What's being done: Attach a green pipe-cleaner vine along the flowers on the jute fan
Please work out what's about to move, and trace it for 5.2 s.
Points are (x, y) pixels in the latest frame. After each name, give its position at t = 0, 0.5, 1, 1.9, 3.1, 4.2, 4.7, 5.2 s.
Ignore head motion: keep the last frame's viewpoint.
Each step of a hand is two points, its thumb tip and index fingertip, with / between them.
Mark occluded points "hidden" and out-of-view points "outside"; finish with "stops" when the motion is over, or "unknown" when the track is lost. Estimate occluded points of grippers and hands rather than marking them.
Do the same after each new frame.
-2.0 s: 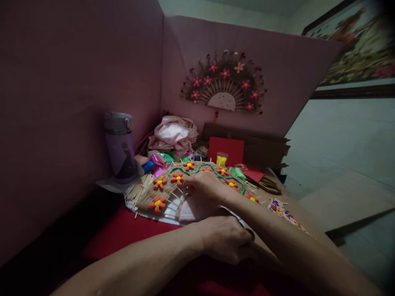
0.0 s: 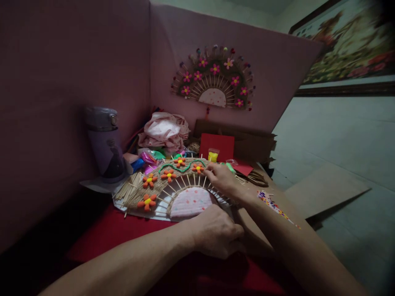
left hand: (246, 248)/(235, 240) (247, 242)/(232, 233) (235, 195)/(232, 198) (214, 176)/(215, 169) (219, 178)/(220, 175) (216, 181)/(220, 181) (220, 181)/(222, 182) (222, 186)/(219, 192)
right hand: (207, 171)/(205, 177) (253, 157)/(253, 171) (244, 184)/(241, 195) (218, 210)/(213, 210) (224, 201)/(216, 200) (220, 206)/(220, 209) unknown

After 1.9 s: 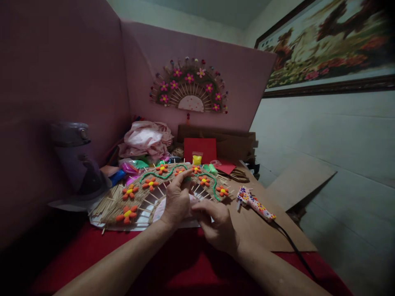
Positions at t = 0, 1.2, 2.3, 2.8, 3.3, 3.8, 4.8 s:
short green vine strand: hidden hidden hidden hidden (193, 189) (197, 189) (205, 190)
left hand: (192, 180)/(193, 173) (196, 181)/(198, 178) (195, 185)/(199, 184) (197, 184)/(201, 184) (201, 189)/(199, 194) (196, 182)/(197, 195) (203, 190)/(205, 192)
right hand: (196, 212)/(192, 213) (201, 202)/(193, 203) (197, 208)/(200, 211) unknown

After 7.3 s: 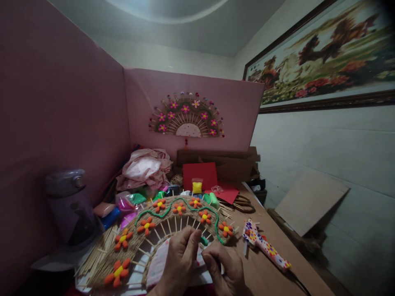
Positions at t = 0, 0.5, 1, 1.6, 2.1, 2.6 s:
left hand: (200, 231)/(199, 249) (200, 232)/(198, 251) (204, 233)/(203, 252) (202, 232)/(203, 243) (201, 229)/(199, 234) (200, 227)/(197, 228)
right hand: (207, 257)/(204, 264) (213, 252)/(212, 242) (208, 247)/(204, 239) (209, 244)/(205, 236) (208, 242)/(206, 234) (211, 237)/(205, 230)

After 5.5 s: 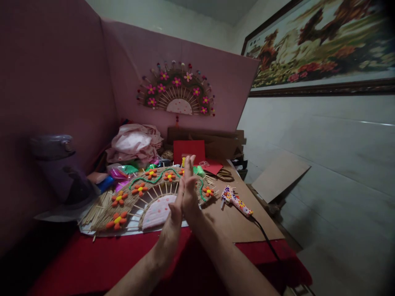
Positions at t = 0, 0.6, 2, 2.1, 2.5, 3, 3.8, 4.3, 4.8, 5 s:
short green vine strand: hidden hidden (186, 192) (186, 191) (183, 190) (187, 194) (188, 198) stops
left hand: (174, 198)/(185, 180) (170, 174)/(180, 162) (186, 199)/(188, 193) (186, 200)/(187, 194) (184, 198)/(186, 198) (187, 200)/(189, 198) (191, 206)/(193, 210) (191, 208)/(193, 215) (193, 212)/(193, 217) (189, 201)/(195, 212)
right hand: (192, 179)/(187, 155) (175, 220)/(178, 185) (191, 169)/(195, 169) unknown

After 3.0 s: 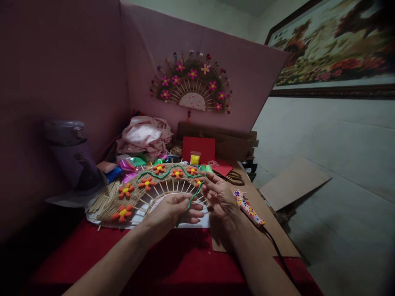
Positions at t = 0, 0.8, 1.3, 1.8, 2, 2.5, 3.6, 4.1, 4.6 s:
short green vine strand: (195, 195) (196, 199) (197, 199) (196, 201) (196, 201) (197, 203) stops
left hand: (196, 201)/(197, 199) (199, 208)/(201, 213) (199, 210)/(200, 218) (201, 215)/(200, 220) (197, 203)/(203, 214) (198, 206)/(201, 215) (200, 217)/(201, 215) (201, 214)/(201, 220) (201, 211)/(202, 216)

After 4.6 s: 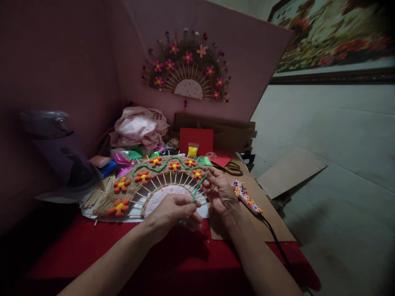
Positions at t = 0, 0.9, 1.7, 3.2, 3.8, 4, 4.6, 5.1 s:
left hand: (198, 202)/(200, 208) (197, 200)/(195, 204) (199, 204)/(200, 198) (190, 191)/(194, 201) (188, 187)/(194, 197) (189, 188)/(193, 201) (190, 188)/(197, 202) (190, 190)/(196, 197)
right hand: (206, 172)/(206, 168) (208, 171)/(208, 168) (205, 173)/(203, 172) (193, 189)/(190, 188) (193, 189)/(191, 186) (192, 190)/(191, 188) stops

